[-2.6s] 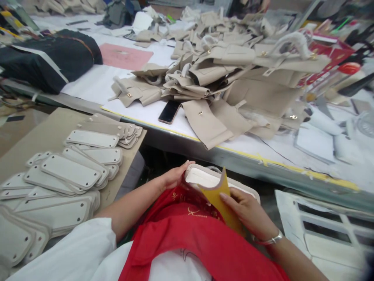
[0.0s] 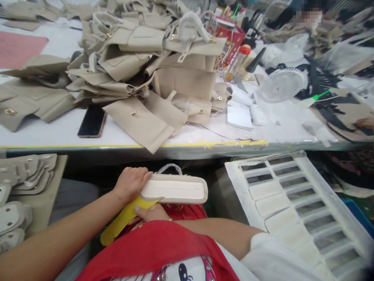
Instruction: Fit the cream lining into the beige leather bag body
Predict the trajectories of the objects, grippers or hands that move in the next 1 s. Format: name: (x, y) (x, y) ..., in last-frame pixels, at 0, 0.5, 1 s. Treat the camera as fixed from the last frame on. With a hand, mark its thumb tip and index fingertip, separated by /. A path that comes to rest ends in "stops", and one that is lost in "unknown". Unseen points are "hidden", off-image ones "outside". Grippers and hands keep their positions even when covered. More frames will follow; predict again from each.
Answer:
beige leather bag with cream lining: (171, 188) (157, 191) (167, 193)
flat yellow plastic tool: (124, 217) (173, 184) (220, 138)
left hand: (151, 173)/(145, 178) (124, 172)/(139, 171) (135, 184)/(139, 178)
right hand: (132, 205)/(130, 201) (180, 179)/(180, 188) unknown

